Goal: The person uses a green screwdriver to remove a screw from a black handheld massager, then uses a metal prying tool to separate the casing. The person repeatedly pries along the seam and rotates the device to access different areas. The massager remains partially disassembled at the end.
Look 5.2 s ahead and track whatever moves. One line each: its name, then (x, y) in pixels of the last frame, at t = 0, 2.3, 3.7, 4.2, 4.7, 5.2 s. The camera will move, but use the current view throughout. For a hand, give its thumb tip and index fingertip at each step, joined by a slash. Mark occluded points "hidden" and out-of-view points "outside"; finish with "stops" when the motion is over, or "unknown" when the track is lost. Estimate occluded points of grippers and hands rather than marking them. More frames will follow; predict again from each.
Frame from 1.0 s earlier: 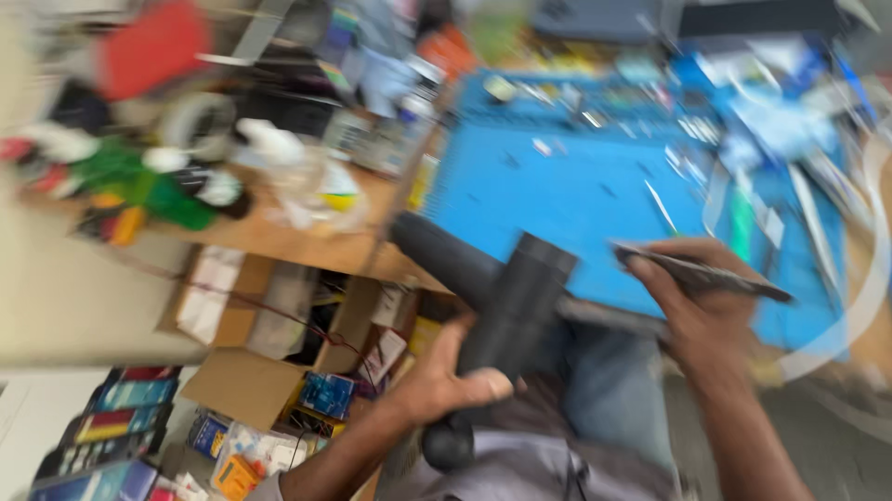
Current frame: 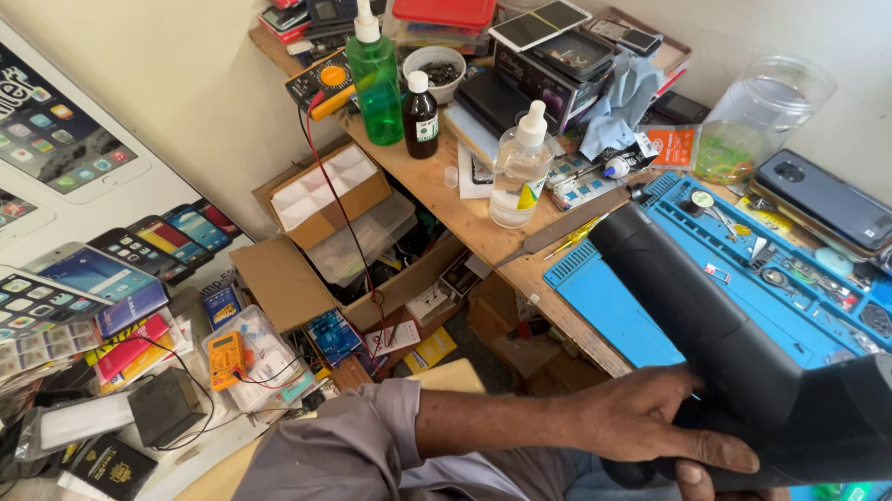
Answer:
cardboard box flap: (283, 283) (283, 283) (316, 281) (313, 263) (290, 285) (290, 285)
left hand: (731, 465)/(730, 431) (315, 287)/(289, 294) (321, 272)/(312, 291) (353, 280)/(339, 266) (498, 350)/(505, 325) (665, 430)/(691, 361)

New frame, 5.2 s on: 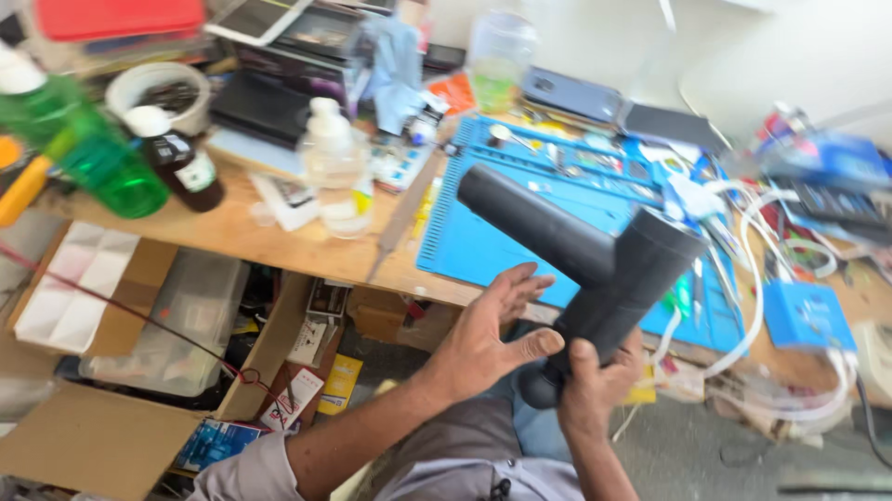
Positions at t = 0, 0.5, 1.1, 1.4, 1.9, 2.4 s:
black handheld massager: (613, 276) (555, 245) (520, 226) stops
flat metal prying tool: hidden (600, 261) (600, 261) (600, 261) (627, 305) (615, 304)
left hand: (559, 343)/(544, 272) (564, 289)/(546, 260) (531, 250)/(524, 239) (522, 237)/(518, 230) (519, 245)/(512, 241) (520, 246)/(510, 241)
right hand: (573, 345)/(595, 319) (566, 326)/(568, 283) (591, 283)/(610, 265) (576, 288)/(607, 241) (586, 306)/(594, 294) (569, 304)/(572, 296)

